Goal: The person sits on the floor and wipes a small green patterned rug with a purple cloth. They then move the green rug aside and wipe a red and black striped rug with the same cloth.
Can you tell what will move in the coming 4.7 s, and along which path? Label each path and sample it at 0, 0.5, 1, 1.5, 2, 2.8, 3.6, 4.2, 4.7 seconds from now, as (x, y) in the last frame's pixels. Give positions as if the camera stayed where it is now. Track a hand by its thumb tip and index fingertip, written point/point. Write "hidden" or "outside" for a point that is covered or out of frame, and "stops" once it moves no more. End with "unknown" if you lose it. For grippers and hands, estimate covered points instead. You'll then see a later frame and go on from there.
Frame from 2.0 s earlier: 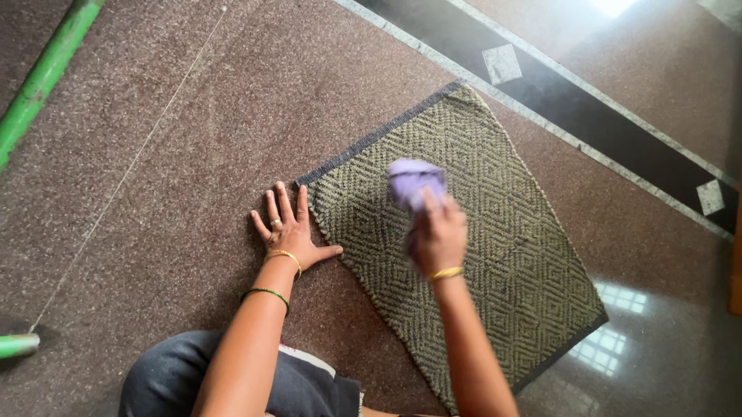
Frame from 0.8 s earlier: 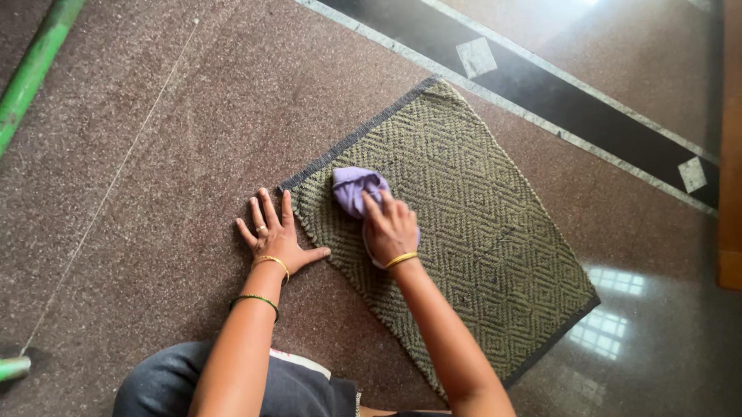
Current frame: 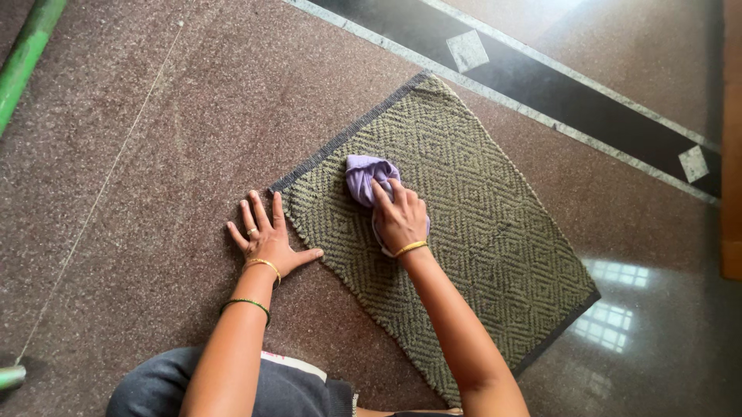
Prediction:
green patterned rug: (436, 236) (436, 236) (429, 239) (384, 200) stops
purple cloth: (373, 181) (528, 159) (362, 247) (303, 167) (399, 148) (398, 150) (481, 151) (301, 220) (399, 192)
right hand: (384, 199)/(379, 180) (527, 177)/(539, 163) (370, 271)/(366, 248) (309, 193)/(308, 168) (405, 172)/(406, 151) (407, 178)/(408, 155) (481, 175)/(491, 158) (309, 247)/(306, 221) (402, 216)/(408, 194)

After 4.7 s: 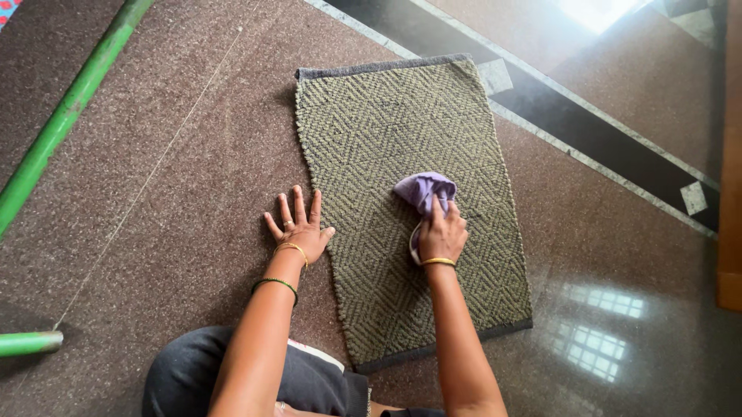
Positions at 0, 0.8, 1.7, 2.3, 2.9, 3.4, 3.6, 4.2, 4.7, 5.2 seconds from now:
purple cloth: (425, 193) (450, 181) (471, 176) (382, 221) (422, 215) (376, 220) (367, 225) (500, 209) (503, 223) (419, 237)
left hand: (333, 230)/(316, 191) (331, 229)/(314, 190) (331, 229)/(315, 189) (345, 261)/(318, 192) (340, 285)/(327, 224) (343, 275)/(323, 221) stops
right hand: (427, 215)/(434, 196) (454, 206)/(460, 186) (473, 201)/(483, 179) (383, 246)/(392, 220) (428, 246)/(429, 225) (381, 246)/(379, 227) (375, 252)/(373, 231) (498, 231)/(508, 212) (503, 250)/(510, 231) (424, 259)/(423, 243)

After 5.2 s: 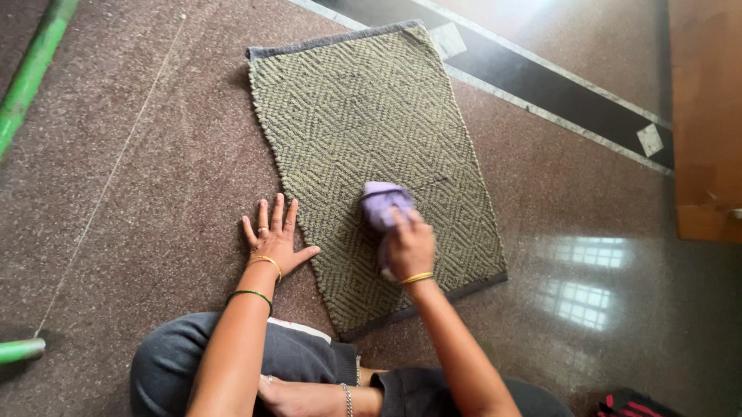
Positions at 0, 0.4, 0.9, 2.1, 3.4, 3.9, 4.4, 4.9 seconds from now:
green patterned rug: (377, 175) (379, 144) stops
purple cloth: (387, 205) (362, 167) (323, 186) (378, 169) (341, 228) (480, 214) (406, 226) (405, 228)
left hand: (318, 251)/(293, 200) (315, 248)/(298, 203) (316, 249)/(301, 205) (323, 246)/(309, 200) (323, 258)/(305, 204) (323, 257)/(305, 203) (318, 255)/(308, 205) (325, 252)/(308, 209)
right hand: (395, 226)/(392, 211) (361, 188)/(361, 167) (336, 217)/(331, 193) (378, 196)/(383, 173) (361, 258)/(353, 231) (475, 233)/(490, 215) (393, 260)/(407, 227) (393, 262)/(404, 230)

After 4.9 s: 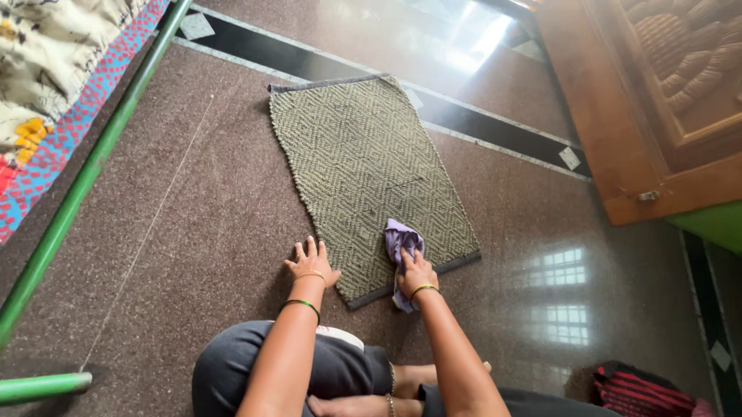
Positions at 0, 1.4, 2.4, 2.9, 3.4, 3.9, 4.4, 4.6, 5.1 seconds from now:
purple cloth: (403, 247) (406, 243) (403, 243) (380, 244) (406, 256) (363, 279) (459, 246) (472, 238) (347, 254)
left hand: (339, 274)/(320, 241) (345, 267)/(317, 242) (351, 295)/(311, 265) (352, 296)/(312, 265) (353, 298)/(311, 265) (345, 296)/(312, 265) (347, 292)/(312, 264) (350, 292)/(311, 263) (352, 303)/(324, 263)
right hand: (399, 278)/(403, 249) (398, 269)/(405, 245) (390, 268)/(411, 237) (388, 259)/(376, 244) (418, 273)/(406, 258) (373, 297)/(357, 283) (464, 263)/(461, 246) (474, 248)/(478, 232) (351, 278)/(339, 256)

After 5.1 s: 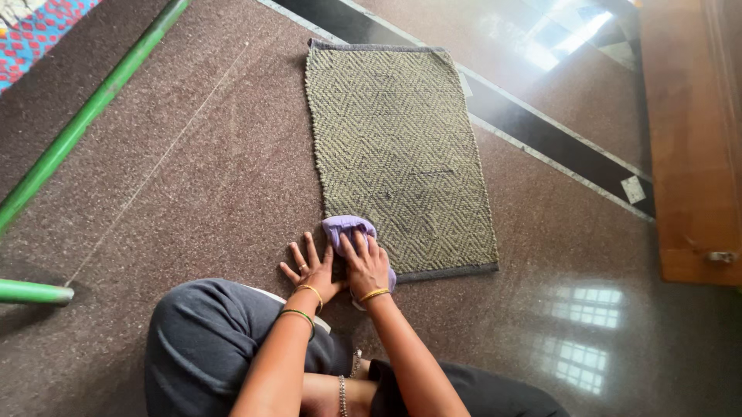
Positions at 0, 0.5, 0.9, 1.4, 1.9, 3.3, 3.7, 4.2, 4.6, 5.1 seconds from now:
green patterned rug: (400, 160) (400, 160) (400, 160) (400, 160) (400, 160) (400, 160) (400, 160) (402, 198) stops
purple cloth: (350, 235) (373, 220) (347, 233) (470, 225) (360, 234) (398, 225) (397, 223) (401, 254) (366, 222) (429, 218)
left hand: (346, 286)/(328, 239) (347, 289)/(331, 236) (343, 280)/(330, 245) (348, 276)/(333, 237) (346, 278)/(330, 242) (348, 276)/(332, 237) (347, 276)/(330, 236) (349, 268)/(332, 219) (346, 277)/(332, 224) (346, 279)/(332, 224)
right hand: (349, 261)/(342, 235) (383, 239)/(384, 218) (349, 256)/(341, 231) (476, 241)/(475, 221) (362, 259)/(356, 235) (401, 249)/(398, 226) (398, 248)/(396, 225) (405, 275)/(402, 256) (368, 248)/(366, 224) (436, 242)/(436, 222)

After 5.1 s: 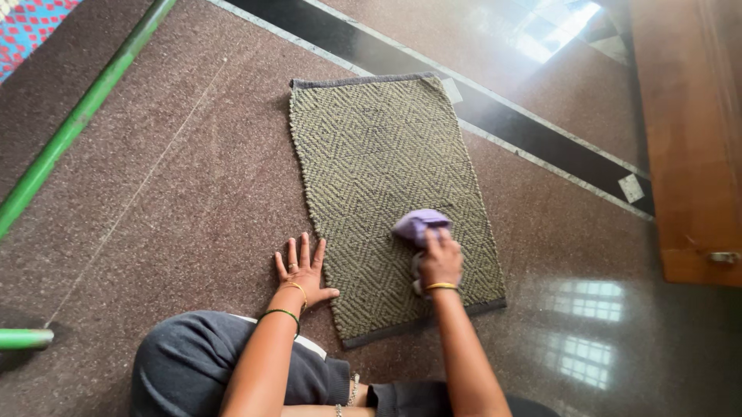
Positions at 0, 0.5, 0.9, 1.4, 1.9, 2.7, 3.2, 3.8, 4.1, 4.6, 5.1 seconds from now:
green patterned rug: (394, 204) (394, 204) (394, 204) (394, 204) (394, 204) (394, 204) (394, 204) (410, 222) (408, 231) stops
purple cloth: (422, 228) (399, 212) (364, 220) (445, 204) (467, 229) (369, 200) (439, 181) (389, 246) (397, 254) (365, 238) (398, 217)
left hand: (338, 295)/(321, 239) (339, 296)/(323, 240) (338, 296)/(323, 240) (338, 295)/(324, 239) (340, 294)/(325, 238) (339, 291)/(323, 236) (336, 293)/(322, 237) (346, 288)/(317, 237) stops
right hand: (429, 252)/(429, 232) (401, 245)/(402, 226) (373, 242)/(370, 222) (451, 223)/(452, 204) (474, 248)/(474, 231) (381, 218)/(376, 201) (440, 206)/(444, 192) (393, 268)/(390, 243) (409, 274)/(404, 247) (379, 260)/(374, 239) (411, 240)/(408, 234)

